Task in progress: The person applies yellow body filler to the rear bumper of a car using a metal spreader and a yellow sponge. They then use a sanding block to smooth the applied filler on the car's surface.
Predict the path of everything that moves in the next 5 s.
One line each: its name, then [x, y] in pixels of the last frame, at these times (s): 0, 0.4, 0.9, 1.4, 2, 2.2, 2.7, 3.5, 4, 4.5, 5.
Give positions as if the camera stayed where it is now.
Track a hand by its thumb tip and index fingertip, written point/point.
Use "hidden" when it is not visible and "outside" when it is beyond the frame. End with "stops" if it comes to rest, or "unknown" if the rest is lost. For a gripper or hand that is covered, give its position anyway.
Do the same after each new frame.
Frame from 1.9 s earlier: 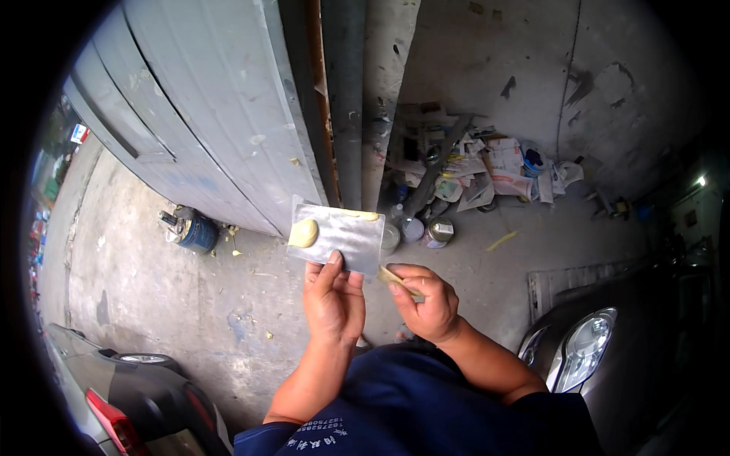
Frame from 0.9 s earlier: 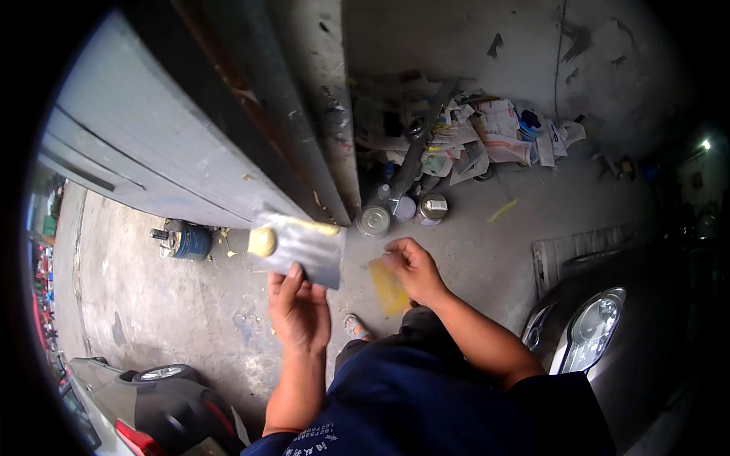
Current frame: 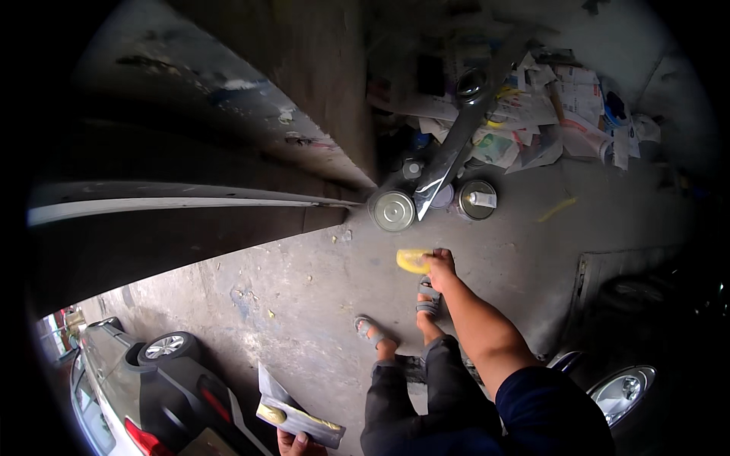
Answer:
yellow plastic spreader: [414, 261] [392, 221] stops
metal mixing plate with yellow filler: [300, 422] [302, 423] outside outside outside outside outside outside outside outside outside
dark metal spreader: [271, 385] [274, 385] [228, 449] outside outside outside outside hidden outside outside outside
left hand: [303, 435]/[287, 412] [305, 435]/[290, 409] outside outside outside outside outside outside outside outside outside
right hand: [421, 257]/[432, 251] [411, 299]/[413, 302] [271, 440]/[272, 435] outside/[177, 444] outside outside outside unknown

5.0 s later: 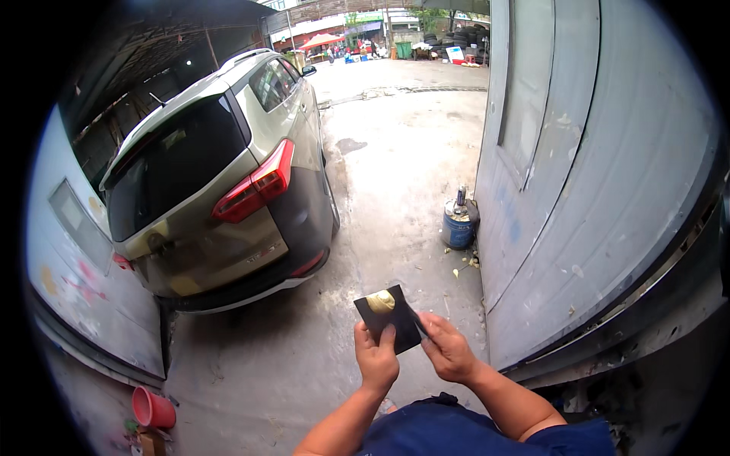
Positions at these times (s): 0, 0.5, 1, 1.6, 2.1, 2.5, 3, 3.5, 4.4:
metal mixing plate with yellow filler: [388, 319] [377, 320] [385, 327] [327, 310] [324, 301] [354, 297] [382, 287] [356, 295] [304, 305]
dark metal spreader: [419, 323] [410, 332] [420, 374] [397, 357] [370, 344] [382, 310] [410, 243] [368, 255] [325, 262]
left hand: [390, 327]/[379, 317] [380, 331]/[367, 318] [383, 332]/[378, 315] [332, 324]/[316, 303] [331, 326]/[317, 304] [351, 319]/[355, 296] [374, 297]/[376, 279] [345, 300]/[343, 280] [302, 295]/[320, 296]
right hand: [427, 341]/[418, 317] [424, 346]/[409, 328] [423, 358]/[419, 355] [402, 349]/[405, 325] [373, 339]/[378, 312] [388, 311]/[389, 282] [418, 251]/[412, 225] [390, 267]/[371, 267] [328, 255]/[327, 244]

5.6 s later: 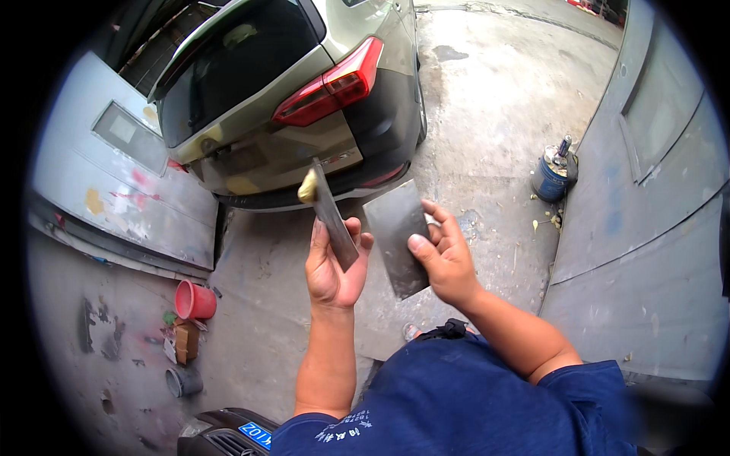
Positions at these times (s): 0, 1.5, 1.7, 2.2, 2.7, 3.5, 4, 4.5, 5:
metal mixing plate with yellow filler: [331, 214] [318, 231] [303, 232] [313, 231] [354, 246] [344, 239] [354, 256] [329, 287] [290, 263]
dark metal spreader: [400, 238] [387, 280] [396, 256] [388, 257] [423, 223] [409, 262] [388, 244] [327, 261] [349, 233]
left hand: [320, 225]/[329, 208] [309, 248]/[304, 226] [304, 252]/[285, 225] [323, 262]/[306, 230] [334, 260]/[332, 222] [331, 260]/[337, 224] [353, 275]/[365, 247] [297, 278]/[345, 268] [274, 271]/[295, 248]
right hand: [414, 238]/[419, 204] [395, 274]/[388, 234] [404, 256]/[406, 217] [398, 256]/[393, 215] [429, 230]/[398, 204] [416, 261]/[410, 227] [394, 240]/[383, 203] [378, 272]/[330, 275] [362, 246]/[351, 212]

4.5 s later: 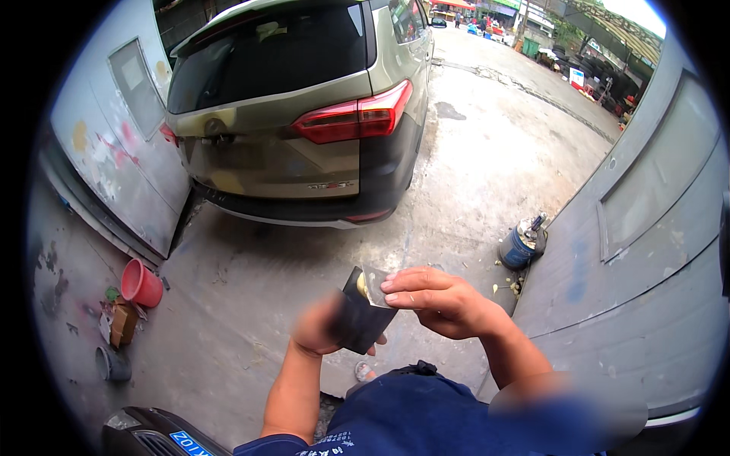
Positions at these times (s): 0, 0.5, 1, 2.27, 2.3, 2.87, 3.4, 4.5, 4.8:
metal mixing plate with yellow filler: [360, 313] [312, 280] [323, 251] [258, 233] [259, 235] [278, 235] [274, 229] [195, 250] [182, 234]
dark metal spreader: [380, 287] [385, 264] [366, 263] [309, 239] [309, 236] [322, 228] [331, 243] [259, 247] [239, 232]
left hand: [330, 298]/[376, 297] [294, 284]/[319, 265] [322, 260]/[316, 254] [258, 238]/[254, 232] [258, 240]/[254, 232] [274, 240]/[272, 228] [274, 236]/[268, 227] [193, 256]/[191, 248] [180, 239]/[179, 233]
right hand: [423, 306]/[391, 302] [397, 279]/[393, 245] [376, 273]/[357, 249] [324, 241]/[308, 230] [324, 234]/[312, 222] [322, 224]/[324, 219] [344, 251]/[334, 238] [260, 243]/[263, 244] [238, 229]/[243, 229]

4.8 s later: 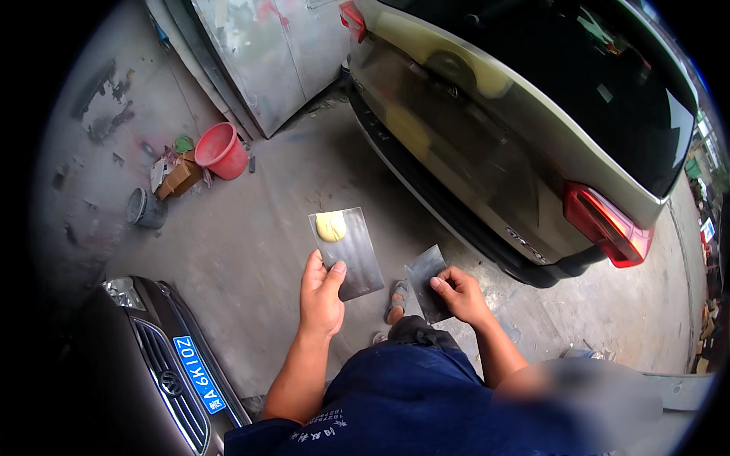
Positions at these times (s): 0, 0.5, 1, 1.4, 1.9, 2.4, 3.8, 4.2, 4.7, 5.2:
metal mixing plate with yellow filler: [347, 253] [322, 159] [304, 124] [300, 123] [310, 81] [323, 74] [337, 58] [331, 33] [335, 36] [342, 48]
dark metal spreader: [429, 283] [375, 197] [325, 129] [314, 76] [336, 87] [367, 93] [365, 36] [352, 37] [358, 43] [389, 47]
left hand: [340, 263]/[340, 244] [324, 173]/[322, 155] [301, 140]/[311, 122] [289, 125]/[300, 114] [300, 82]/[309, 75] [316, 74]/[324, 72] [333, 48]/[342, 55] [327, 30]/[339, 35] [332, 31]/[348, 39] [337, 42]/[351, 48]
right hand: [432, 282]/[436, 281] [383, 197]/[380, 169] [330, 129]/[333, 106] [320, 82]/[322, 66] [345, 102]/[336, 87] [360, 96]/[369, 94] [364, 39]/[372, 40] [384, 40]/[411, 38] [353, 37]/[366, 37] [375, 48]/[392, 47]

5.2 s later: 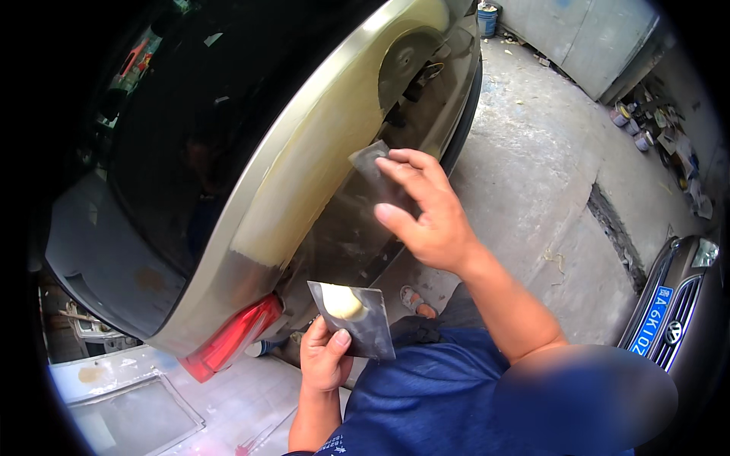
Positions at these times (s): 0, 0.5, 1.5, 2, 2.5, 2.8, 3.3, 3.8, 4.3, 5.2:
metal mixing plate with yellow filler: [352, 319] [337, 321] [342, 309] [342, 309] [329, 313] [303, 305] [292, 287] [266, 303] [275, 311] [289, 303]
dark metal spreader: [382, 177] [347, 173] [360, 136] [360, 156] [344, 185] [332, 195] [332, 265] [332, 201] [337, 201] [360, 168]
left hand: [344, 336]/[342, 304] [333, 337]/[324, 306] [335, 324]/[330, 294] [335, 323]/[331, 293] [322, 329]/[315, 296] [302, 327]/[285, 292] [317, 324]/[291, 281] [289, 335]/[255, 310] [297, 340]/[268, 315] [304, 336]/[276, 308]
right hand: [391, 210]/[379, 171] [363, 205]/[339, 181] [372, 175]/[352, 146] [370, 193]/[355, 166] [357, 219]/[336, 193] [343, 228]/[323, 207] [355, 310]/[333, 282] [348, 237]/[321, 215] [350, 233]/[325, 211] [367, 200]/[348, 174]

